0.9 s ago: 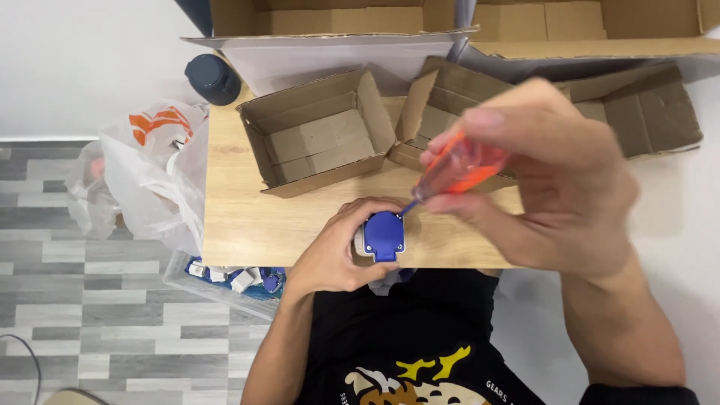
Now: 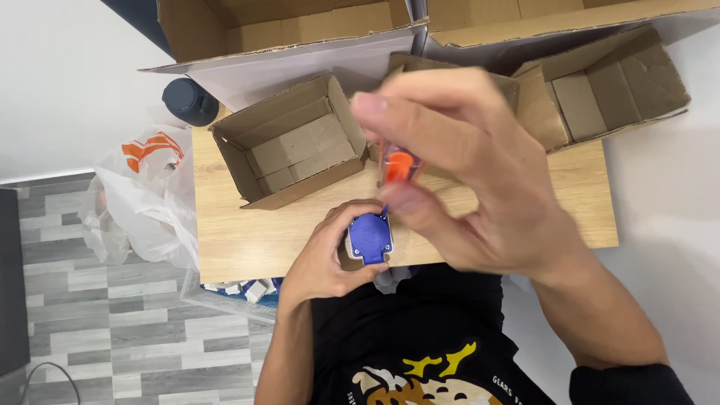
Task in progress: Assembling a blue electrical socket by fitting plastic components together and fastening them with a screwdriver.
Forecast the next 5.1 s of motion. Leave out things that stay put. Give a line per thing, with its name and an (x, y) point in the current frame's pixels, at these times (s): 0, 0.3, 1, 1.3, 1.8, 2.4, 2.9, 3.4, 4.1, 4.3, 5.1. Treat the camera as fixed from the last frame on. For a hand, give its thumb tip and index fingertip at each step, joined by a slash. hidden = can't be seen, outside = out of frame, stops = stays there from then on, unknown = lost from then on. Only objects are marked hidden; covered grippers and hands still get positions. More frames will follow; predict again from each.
orange-handled screwdriver: (396, 174) (394, 185) (397, 185) (406, 188) (397, 190) (379, 192) (387, 189) (397, 198) (389, 197) (375, 197) (385, 212)
right hand: (387, 188)/(375, 117) (373, 192)/(371, 150) (375, 194)/(371, 149) (352, 196)/(378, 133) (359, 210)/(365, 153) (377, 212)/(360, 144) (389, 194)/(356, 148) (352, 206)/(365, 151) (367, 198)/(360, 146) (382, 203)/(346, 161) (384, 217)/(358, 173)

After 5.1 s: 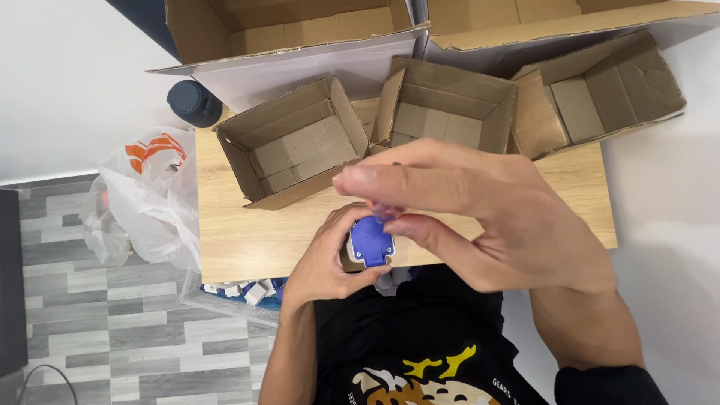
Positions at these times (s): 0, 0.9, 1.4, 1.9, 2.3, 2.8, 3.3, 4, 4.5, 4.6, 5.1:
blue and white electrical socket: (370, 241) (370, 244) (375, 254) (382, 253) (381, 250) (343, 245) (387, 250) (381, 254) (379, 257) (378, 260) (361, 257)
orange-handled screwdriver: (386, 208) (391, 202) (391, 225) (562, 162) (490, 197) (460, 201) (444, 204) stops
left hand: (388, 269)/(381, 215) (390, 265)/(381, 212) (405, 262)/(383, 222) (413, 275)/(373, 221) (397, 276)/(360, 237) (352, 255)/(319, 243) (407, 276)/(360, 254) (381, 260)/(376, 216) (391, 285)/(359, 221) (394, 291)/(365, 221) (382, 295)/(352, 227)
right hand: (385, 214)/(360, 169) (362, 218)/(372, 167) (363, 225)/(397, 199) (660, 181)/(613, 174) (533, 196)/(592, 192) (488, 217)/(507, 205) (437, 285)/(438, 213) (393, 276)/(401, 229) (405, 273)/(407, 226) (402, 273)/(404, 240) (385, 281)/(383, 273)

